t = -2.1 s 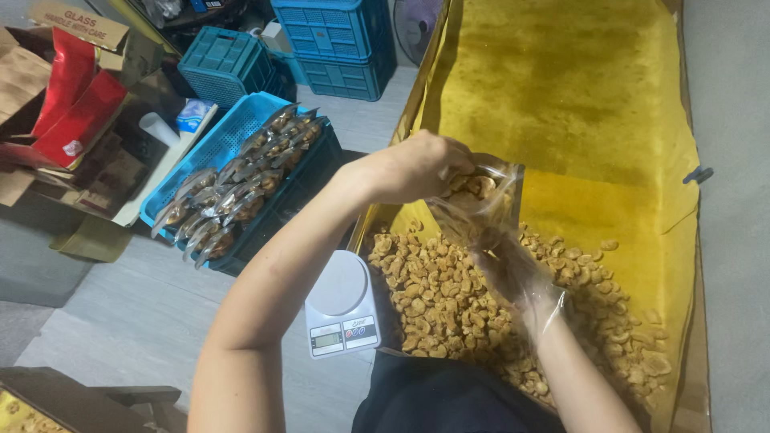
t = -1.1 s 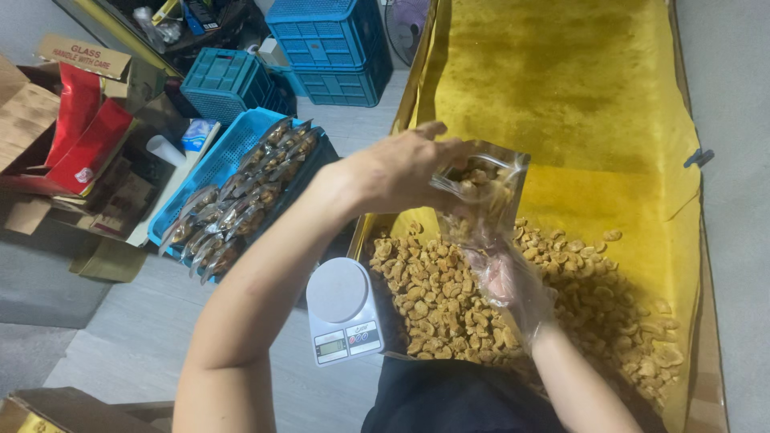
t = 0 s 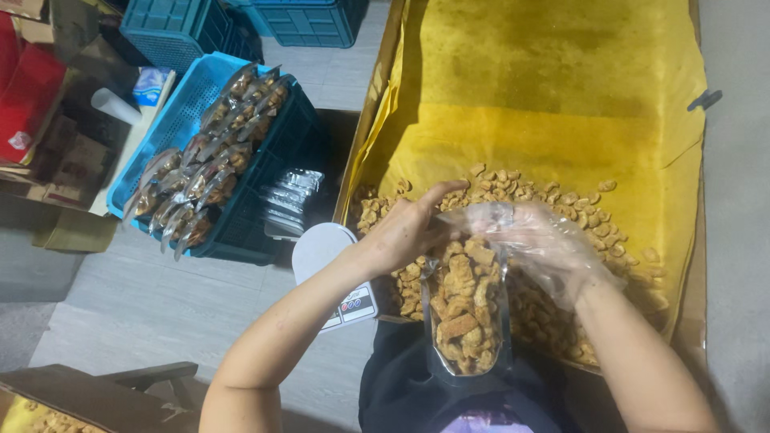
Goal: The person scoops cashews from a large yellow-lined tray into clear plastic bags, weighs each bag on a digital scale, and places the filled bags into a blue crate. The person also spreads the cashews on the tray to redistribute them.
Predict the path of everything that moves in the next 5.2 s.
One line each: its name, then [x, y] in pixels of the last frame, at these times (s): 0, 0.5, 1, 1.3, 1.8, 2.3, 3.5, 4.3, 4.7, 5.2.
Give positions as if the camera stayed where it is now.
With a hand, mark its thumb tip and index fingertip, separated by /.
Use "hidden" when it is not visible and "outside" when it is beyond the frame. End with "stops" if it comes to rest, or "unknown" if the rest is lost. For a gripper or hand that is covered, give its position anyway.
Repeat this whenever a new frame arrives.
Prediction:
clear plastic pouch: [467, 295] [459, 299] [452, 296] [413, 277] [176, 90] [177, 115] [209, 101] [209, 101] hidden hidden
clear plastic pouch: hidden hidden hidden hidden hidden hidden hidden [279, 242] [350, 186] [484, 189]
left hand: [454, 235]/[460, 192] [473, 232]/[456, 227] [400, 239]/[393, 235] [376, 229]/[383, 237] [141, 96]/[142, 68] [163, 128]/[153, 102] [295, 213]/[287, 223] [273, 228]/[277, 230] [379, 199]/[373, 202] [487, 222]/[488, 207]
right hand: [471, 233]/[462, 225] [482, 211]/[470, 217] [462, 222]/[456, 228] [398, 212]/[400, 215] [173, 54]/[139, 49] [171, 101]/[163, 95] [307, 163]/[303, 156] [303, 173]/[302, 169] [372, 191]/[369, 197] [490, 211]/[490, 224]

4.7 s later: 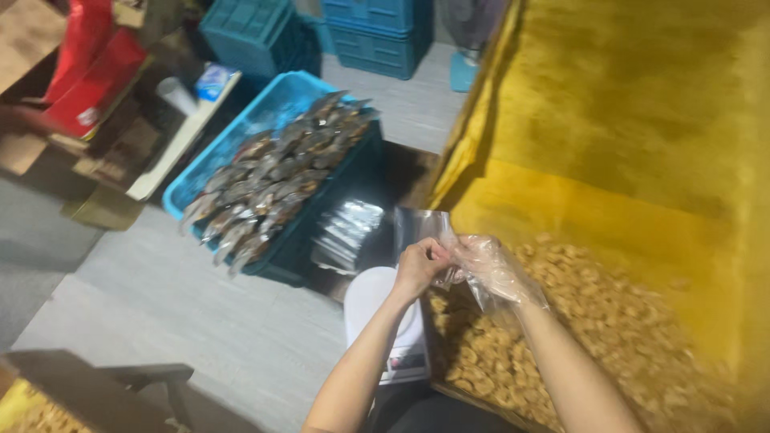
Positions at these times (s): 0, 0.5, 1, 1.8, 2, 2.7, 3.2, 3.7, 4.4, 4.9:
clear plastic pouch: [425, 238] [565, 269] [571, 262] [566, 295] [557, 294] [569, 297] [582, 293] [571, 286] [470, 259] [474, 266]
left hand: [451, 257]/[444, 258] [564, 305]/[567, 290] [527, 278]/[533, 236] [489, 265]/[485, 258] [494, 260]/[489, 270] [497, 255]/[490, 265] [494, 255]/[497, 264] [549, 286]/[564, 289] [446, 269]/[465, 236] [453, 280]/[473, 243]
right hand: [452, 251]/[444, 255] [567, 293]/[562, 306] [576, 271]/[561, 279] [644, 318]/[630, 315] [631, 323]/[617, 324] [640, 323]/[636, 323] [667, 321]/[676, 311] [572, 308]/[563, 281] [520, 348]/[528, 291] [522, 351]/[498, 307]

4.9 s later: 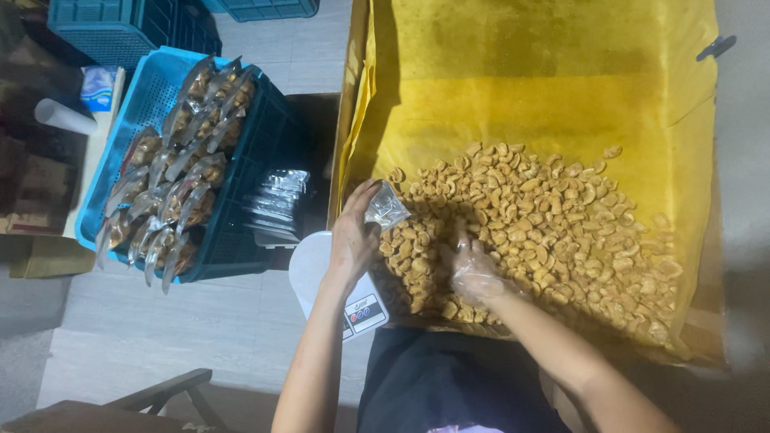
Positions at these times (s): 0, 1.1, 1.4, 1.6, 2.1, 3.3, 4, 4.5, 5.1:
clear plastic pouch: [385, 208] [515, 222] [524, 223] [529, 221] [483, 217] [495, 220] [536, 220] [535, 215] [477, 222]
left hand: [369, 230]/[377, 186] [523, 238]/[504, 192] [526, 250]/[516, 201] [536, 240]/[521, 189] [468, 225]/[471, 188] [485, 246]/[487, 195] [535, 243]/[528, 185] [542, 237]/[530, 190] [469, 236]/[471, 195]
right hand: [470, 269]/[440, 236] [598, 193]/[578, 173] [588, 184]/[584, 173] [595, 180]/[591, 159] [504, 307]/[523, 259] [539, 262]/[547, 234] [617, 180]/[590, 168] [626, 166]/[614, 159] [551, 188]/[561, 182]

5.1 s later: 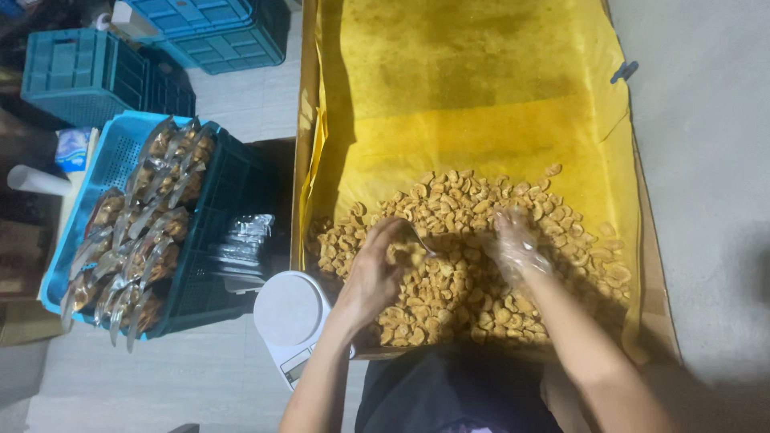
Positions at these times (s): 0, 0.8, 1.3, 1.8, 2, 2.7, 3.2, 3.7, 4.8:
clear plastic pouch: [413, 250] [411, 262] [442, 240] [447, 246] [445, 245] [414, 262] [358, 272] [254, 327] [217, 355]
left hand: [406, 264]/[406, 226] [395, 283]/[406, 228] [432, 263]/[433, 220] [442, 259]/[449, 215] [431, 260]/[447, 226] [397, 265]/[414, 241] [335, 285]/[342, 249] [224, 339]/[210, 310] [165, 381]/[153, 358]
right hand: [495, 208]/[506, 201] [437, 251]/[435, 256] [478, 241]/[468, 213] [452, 238]/[436, 199] [476, 215]/[465, 187] [464, 272]/[458, 256] [460, 271]/[452, 266] [447, 276]/[450, 268] [256, 322]/[258, 308]

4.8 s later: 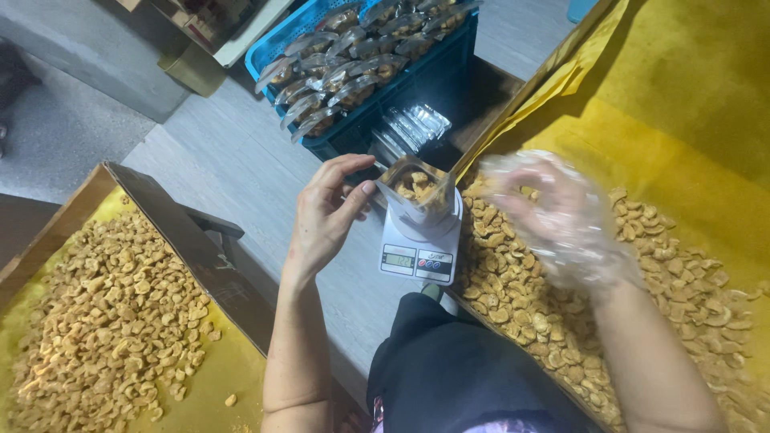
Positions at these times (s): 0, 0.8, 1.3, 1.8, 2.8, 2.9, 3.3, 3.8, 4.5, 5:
clear plastic pouch: [419, 198] [435, 191] [563, 226] [555, 331] [529, 328] [525, 330] [525, 320] [465, 289] outside [387, 10]
left hand: [372, 186]/[373, 161] [433, 171]/[438, 150] [579, 152]/[556, 150] [570, 285]/[594, 278] [580, 259]/[568, 240] [574, 262]/[564, 238] [490, 254]/[476, 237] [440, 229]/[455, 227] outside [374, 18]/outside
right hand: [486, 198]/[493, 188] [510, 171]/[506, 163] [646, 159]/[641, 141] [591, 279]/[581, 261] [600, 253]/[577, 248] [596, 254]/[575, 253] [583, 251]/[564, 241] [485, 210]/[469, 215] outside [405, 1]/outside

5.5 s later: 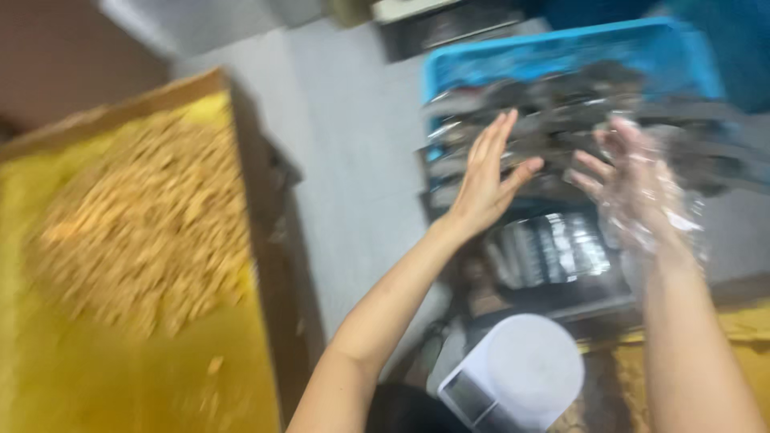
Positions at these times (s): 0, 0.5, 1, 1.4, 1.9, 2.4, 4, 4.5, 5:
pile of cashews: [150, 223] [150, 223] [150, 223] [152, 218] [160, 204] [145, 232] [127, 414] outside outside
left hand: [532, 168]/[507, 117] outside/[173, 423] outside outside [101, 374]/[105, 376] [94, 387]/[96, 391] outside outside outside
right hand: [638, 131]/[612, 117] [309, 284]/[304, 262] [170, 314]/[200, 294] [185, 185]/[196, 168] [136, 164]/[145, 141] [110, 313]/[110, 289] [42, 410]/[19, 409] [132, 424]/[117, 426] outside

